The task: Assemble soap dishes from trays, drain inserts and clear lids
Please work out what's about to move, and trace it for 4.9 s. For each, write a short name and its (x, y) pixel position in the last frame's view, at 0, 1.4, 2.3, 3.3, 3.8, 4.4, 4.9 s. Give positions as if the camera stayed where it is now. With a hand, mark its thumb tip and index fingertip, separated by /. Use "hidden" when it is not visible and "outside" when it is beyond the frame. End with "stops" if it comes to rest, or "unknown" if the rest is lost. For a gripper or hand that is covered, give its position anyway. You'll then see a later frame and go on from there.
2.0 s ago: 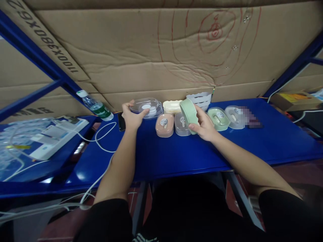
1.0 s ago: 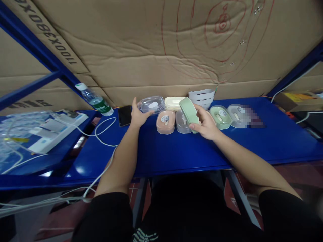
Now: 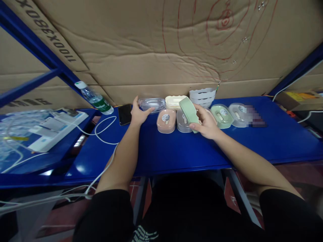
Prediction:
green soap dish tray: (189, 113) (171, 113) (172, 113) (170, 112) (171, 113) (170, 112) (160, 107)
cream drain insert: hidden (180, 109) hidden hidden hidden (179, 107) (185, 88)
left hand: (155, 109)/(138, 96) (180, 127)/(172, 96) (183, 125)/(172, 98) (181, 128)/(169, 98) (181, 128)/(172, 99) (182, 125)/(170, 97) (167, 111)/(152, 90)
right hand: (188, 127)/(187, 104) (179, 129)/(180, 97) (182, 123)/(177, 118) (184, 123)/(181, 123) (184, 124)/(183, 123) (186, 119)/(187, 121) (192, 91)/(190, 92)

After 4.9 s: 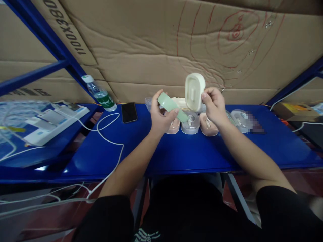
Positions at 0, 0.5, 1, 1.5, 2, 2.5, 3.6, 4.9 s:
green soap dish tray: (172, 107) (156, 99) (161, 100) (191, 90) (204, 93) (206, 93) (209, 93) (209, 93)
cream drain insert: (194, 91) (176, 96) (181, 101) stops
grey soap dish tray: (241, 123) (241, 123) (241, 123) (241, 123) (241, 123) (241, 123) (244, 122) (254, 120)
clear plastic lid: (241, 119) (241, 119) (241, 119) (241, 119) (241, 119) (241, 119) (241, 117) (251, 116)
left hand: (176, 112)/(162, 90) (158, 99)/(141, 87) (166, 102)/(142, 85) (179, 108)/(166, 95) (181, 114)/(177, 104) (182, 115)/(177, 105) (185, 117)/(180, 107) (186, 118)/(181, 108)
right hand: (201, 95)/(198, 96) (183, 100)/(181, 100) (178, 100)/(180, 98) (195, 98)/(193, 91) (208, 96)/(206, 93) (213, 93)/(210, 94) (231, 114)/(232, 111) (245, 112)/(247, 108)

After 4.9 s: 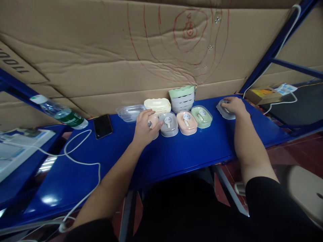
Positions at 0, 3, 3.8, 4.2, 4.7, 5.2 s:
grey soap dish tray: (227, 112) (102, 115) (119, 107) (127, 95) (173, 70) hidden
clear plastic lid: (226, 108) (127, 108) stops
cream drain insert: hidden hidden (126, 113) (130, 114) (131, 110) (159, 96)
left hand: (162, 122)/(155, 113) (103, 110)/(106, 106) (135, 112)/(132, 103) (130, 115)/(127, 100) (131, 111)/(139, 105) (155, 101)/(162, 93)
right hand: (221, 104)/(223, 100) (123, 95)/(124, 94) (136, 109)/(133, 104) (146, 95)/(140, 81) (184, 62)/(182, 57) unknown

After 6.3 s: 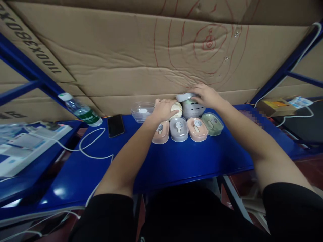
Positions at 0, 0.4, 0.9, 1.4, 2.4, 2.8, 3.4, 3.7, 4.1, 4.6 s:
grey soap dish tray: (186, 97) (190, 95) (193, 94) (195, 93) stops
cream drain insert: (175, 108) (164, 104) (167, 108) stops
green soap dish tray: (212, 126) (212, 126) (212, 126) (211, 127) (173, 134) (156, 124) (129, 114) (131, 114) (126, 114) (146, 115)
clear plastic lid: (212, 122) (212, 122) (212, 122) (210, 122) (175, 125) (161, 106) (144, 98) (145, 103) (139, 109) (139, 109)
left hand: (178, 111)/(177, 103) (185, 108)/(184, 96) (185, 110)/(183, 98) (179, 128)/(177, 115) (177, 145)/(165, 114) (157, 124)/(151, 112) (119, 112)/(128, 107) (121, 111)/(131, 106) (120, 111)/(125, 105) (148, 120)/(143, 108)
right hand: (190, 99)/(186, 93) (198, 97)/(193, 92) (196, 97)/(195, 87) (211, 122)/(207, 117) (182, 144)/(178, 120) (170, 107)/(167, 101) (152, 91)/(150, 92) (147, 95)/(146, 95) (147, 96)/(148, 96) (151, 127)/(146, 112)

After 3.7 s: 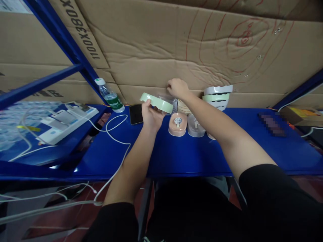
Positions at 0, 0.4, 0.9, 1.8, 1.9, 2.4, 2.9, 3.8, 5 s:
green soap dish tray: (156, 103) (154, 102) (173, 105) (246, 101) (242, 101) (236, 100) (232, 100) (223, 85) (224, 85)
left hand: (149, 99)/(156, 96) (150, 99)/(153, 94) (175, 110)/(168, 99) (189, 107)/(195, 93) (188, 107)/(193, 97) (190, 106)/(194, 98) (217, 104)/(220, 99) (214, 90)/(211, 84) (182, 125)/(177, 118)
right hand: (169, 88)/(168, 88) (172, 88)/(172, 88) (176, 117)/(172, 103) (277, 99)/(250, 100) (269, 97)/(246, 99) (257, 95)/(248, 99) (258, 93)/(238, 96) (233, 103)/(234, 100) (215, 116)/(213, 113)

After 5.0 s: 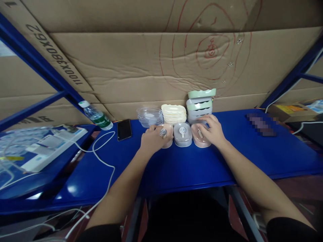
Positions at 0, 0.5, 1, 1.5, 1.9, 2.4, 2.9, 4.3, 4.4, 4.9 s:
pink soap dish tray: (166, 137) (163, 138) (161, 139) (167, 128) (174, 123) (181, 121) (189, 118) (175, 129) (174, 128) (172, 123)
clear plastic lid: (164, 132) (160, 133) (156, 133) (159, 123) (163, 125) (161, 123) (146, 108) (145, 115) stops
cream drain insert: hidden hidden hidden hidden hidden hidden hidden (179, 119) (176, 117) (169, 105)
right hand: (198, 124)/(197, 121) (202, 120)/(201, 120) (198, 125)/(196, 122) (186, 134)/(184, 126) (175, 143)/(171, 123) unknown

